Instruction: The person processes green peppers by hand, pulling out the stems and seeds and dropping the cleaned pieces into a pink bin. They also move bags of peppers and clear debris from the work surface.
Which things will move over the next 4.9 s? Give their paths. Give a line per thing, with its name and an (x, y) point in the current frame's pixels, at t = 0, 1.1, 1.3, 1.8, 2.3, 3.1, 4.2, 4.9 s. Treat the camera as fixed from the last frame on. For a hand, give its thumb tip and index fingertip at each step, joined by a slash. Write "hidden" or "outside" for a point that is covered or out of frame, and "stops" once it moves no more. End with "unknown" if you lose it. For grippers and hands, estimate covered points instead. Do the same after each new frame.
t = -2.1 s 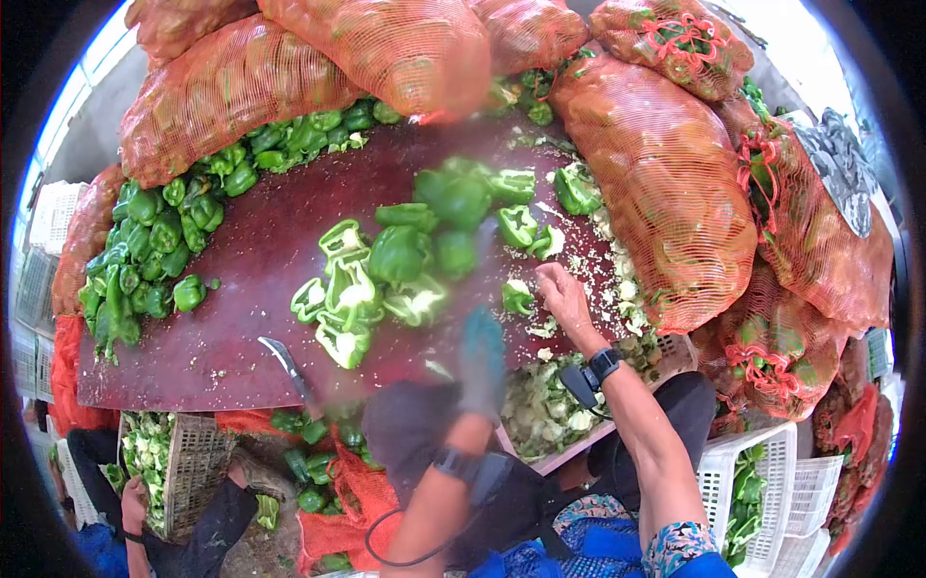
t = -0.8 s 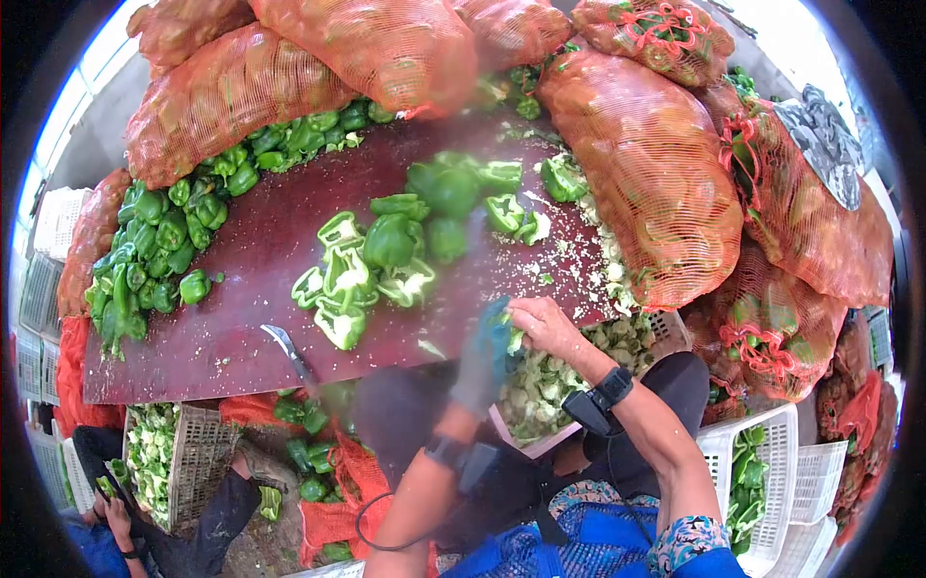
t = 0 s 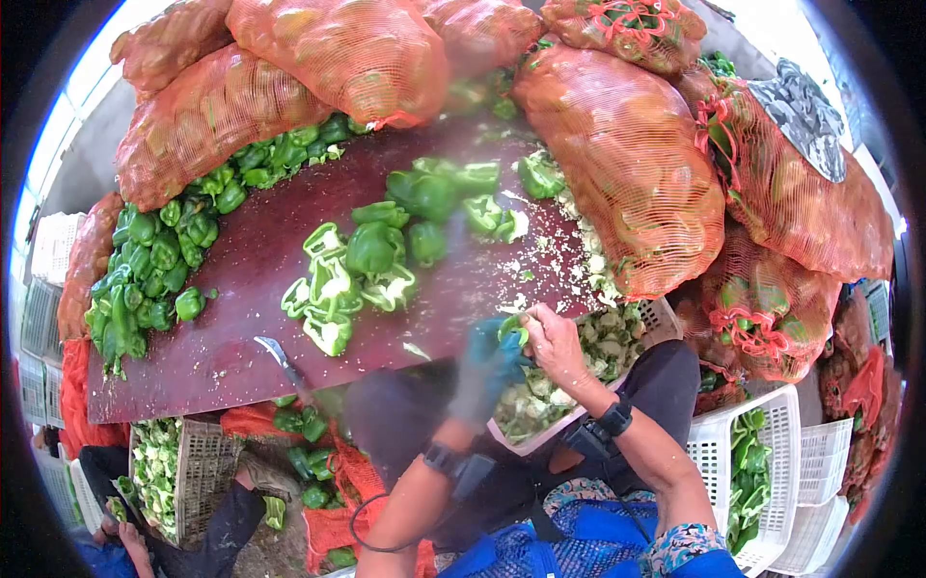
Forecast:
small green pepper piece: (512, 331) (522, 326) (521, 333) (525, 348) (528, 365) (546, 391) (532, 322) hidden
left hand: (515, 339)/(511, 322) (522, 344)/(519, 323) (518, 341)/(516, 323) (520, 360)/(520, 321) (523, 383)/(516, 334) (553, 409)/(551, 356) (514, 345)/(493, 300) (531, 351)/(535, 325)
right hand: (523, 320)/(524, 324) (534, 329)/(531, 329) (529, 330)/(523, 326) (533, 347)/(522, 344) (527, 364)/(521, 365) (548, 374)/(545, 375) (544, 328)/(532, 307) (729, 344)/(743, 323)

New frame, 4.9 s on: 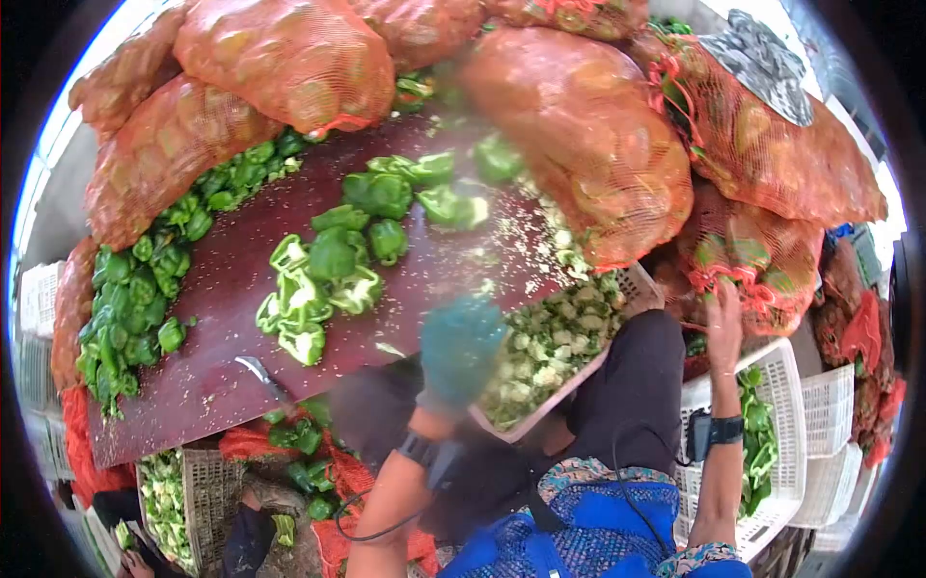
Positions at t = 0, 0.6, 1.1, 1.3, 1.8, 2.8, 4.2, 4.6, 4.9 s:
green pepper piece with white core: (472, 212) (472, 212) (468, 226) (462, 269) (458, 306) (466, 330) (507, 316) (705, 312) hidden
left hand: (497, 335)/(499, 308) (442, 322)/(439, 295) (417, 293)/(422, 276) (438, 295)/(437, 274) (438, 305)/(446, 294) (477, 331)/(467, 300) (501, 374)/(498, 332) (516, 368)/(518, 334) (507, 370)/(520, 349)
right hand: (710, 303)/(723, 280) (486, 261)/(479, 244) (472, 217)/(470, 212) (469, 259)/(461, 250) (463, 303)/(464, 290) (467, 312)/(464, 309) (508, 305)/(503, 316) (716, 302)/(712, 291) (741, 338)/(752, 322)

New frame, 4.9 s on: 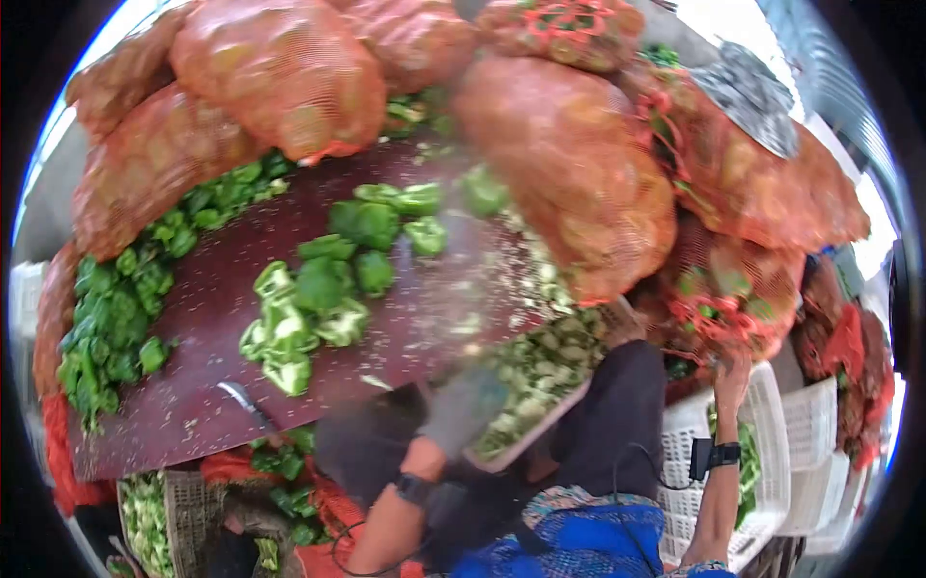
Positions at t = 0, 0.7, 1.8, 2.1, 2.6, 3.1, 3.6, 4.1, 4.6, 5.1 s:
hollow green pepper half: (425, 236) (427, 238) hidden hidden (425, 347) (435, 329) (414, 347) (463, 316) (726, 346) hidden
left hand: (493, 404)/(506, 384) (441, 340)/(432, 321) (454, 365)/(431, 324) (425, 338)/(431, 323) (445, 353)/(418, 319) (440, 349)/(421, 321) (440, 354)/(405, 327) (395, 352)/(388, 325) (436, 340)/(457, 319) (406, 345)/(415, 327)
right hand: (721, 364)/(732, 349) (417, 257)/(419, 240) (433, 354)/(433, 355) (435, 349)/(436, 348) (491, 316)/(492, 309) (442, 340)/(461, 341) (486, 333)/(487, 321) (459, 338)/(480, 296) (720, 345)/(743, 331) (533, 289)/(528, 278)

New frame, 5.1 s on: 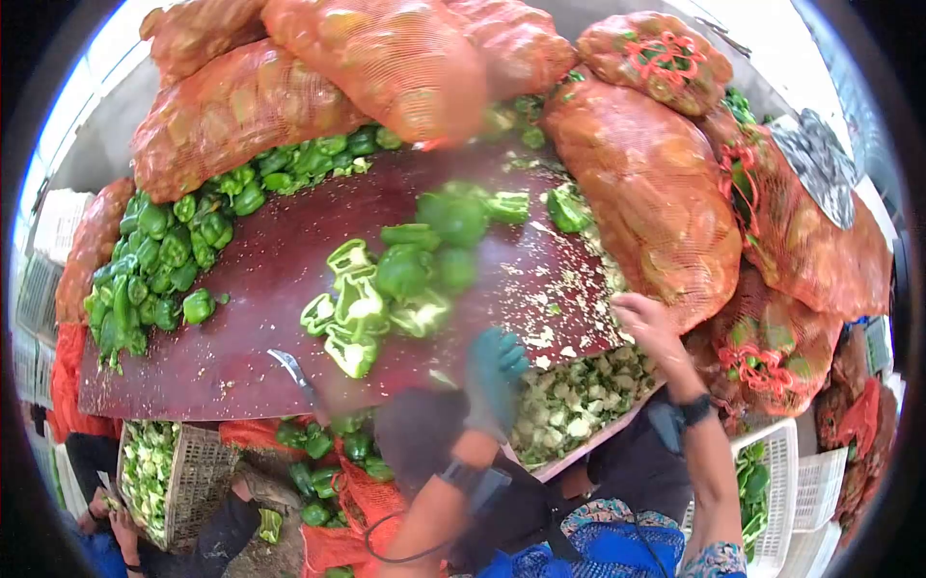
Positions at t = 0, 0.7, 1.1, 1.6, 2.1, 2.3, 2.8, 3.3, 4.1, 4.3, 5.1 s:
green pepper half: (456, 267) (489, 284) (494, 347) (500, 363) (507, 362) (517, 361) (507, 356) (507, 363) (528, 364) (525, 364) (510, 364)
pepper stem with white core: hidden (512, 304) (505, 370) (507, 360) (508, 349) (514, 344) (535, 297) stops
left hand: (487, 346)/(497, 330) (457, 331)/(450, 316) (521, 354)/(513, 335) (525, 375)/(518, 346) (521, 359)/(504, 341) (529, 357)/(511, 335) (518, 352)/(507, 327) (507, 353)/(500, 332) (524, 350)/(513, 324) (562, 373)/(562, 338) (518, 352)/(512, 320)
right hand: (616, 314)/(611, 303) (503, 271)/(485, 274) (519, 346)/(516, 328) (522, 379)/(511, 362) (509, 360)/(507, 354) (522, 338)/(515, 339) (522, 368)/(516, 357) (518, 382)/(522, 378) (588, 327)/(588, 312) (586, 329)/(550, 325) (529, 379)/(523, 364)

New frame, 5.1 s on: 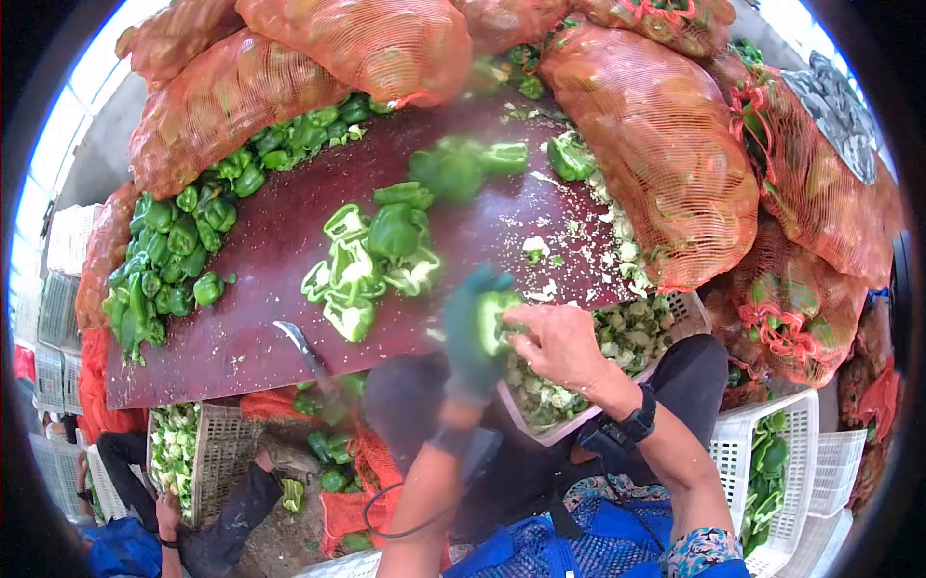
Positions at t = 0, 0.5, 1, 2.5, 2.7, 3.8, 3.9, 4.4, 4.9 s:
green pepper half: (496, 321) (509, 319) (507, 328) (488, 319) (505, 318) (518, 314) (512, 313) (534, 327) (782, 375)
left hand: (501, 308)/(494, 273) (504, 312)/(507, 292) (498, 314)/(496, 292) (512, 315)/(481, 278) (535, 324)/(500, 284) (513, 315)/(505, 293) (504, 313)/(500, 293) (545, 327)/(529, 294) (579, 322)/(590, 306)
right hand: (517, 336)/(510, 321) (516, 361)/(523, 349) (531, 355)/(539, 351) (552, 322)/(565, 328) (545, 328)/(559, 317) (511, 321)/(512, 325) (513, 329)/(512, 332) (544, 340)/(553, 318) (768, 383)/(765, 383)

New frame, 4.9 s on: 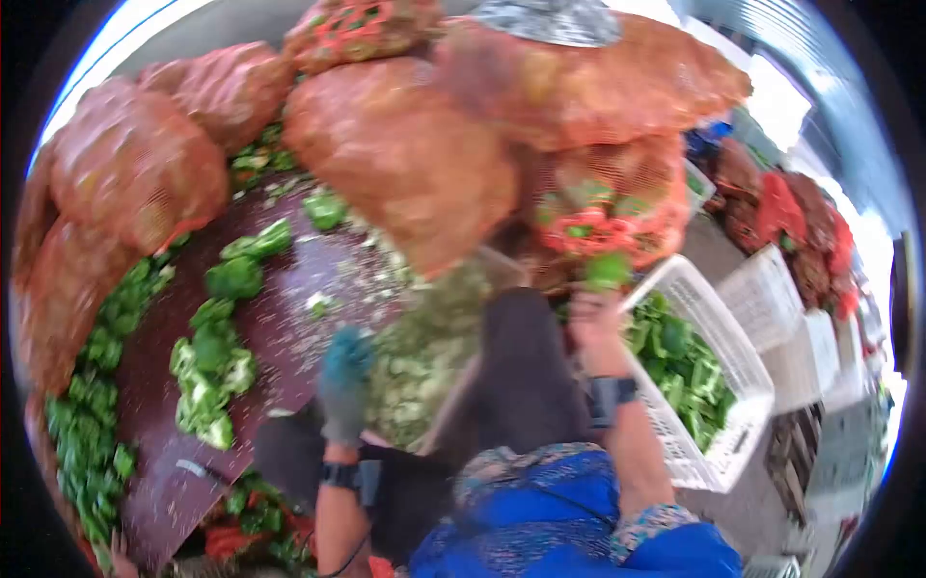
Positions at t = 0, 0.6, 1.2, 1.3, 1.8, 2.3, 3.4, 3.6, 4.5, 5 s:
large green pepper half: (240, 277) (240, 277) (228, 281) (236, 282) (277, 260) hidden (273, 403) stops
nested green pepper pieces: (218, 280) (218, 280) (214, 282) (223, 281) (284, 294) (272, 318) (280, 321) (287, 317) stops
left hand: (341, 349)/(351, 329) (320, 370)/(328, 366) (283, 363)/(286, 353) (288, 362)/(285, 351) (300, 360)/(290, 349) (301, 372)/(280, 351) (244, 392)/(258, 373) (262, 387)/(259, 372) (288, 396)/(274, 378) (286, 389)/(263, 375)
right hand: (597, 286)/(592, 288) (325, 299)/(323, 290) (243, 294)/(227, 261) (250, 294)/(238, 260) (283, 274)/(290, 247) (292, 376)/(264, 360) (275, 333)/(265, 315) (273, 381)/(268, 366) (293, 346)/(297, 336) (289, 398)/(283, 387)

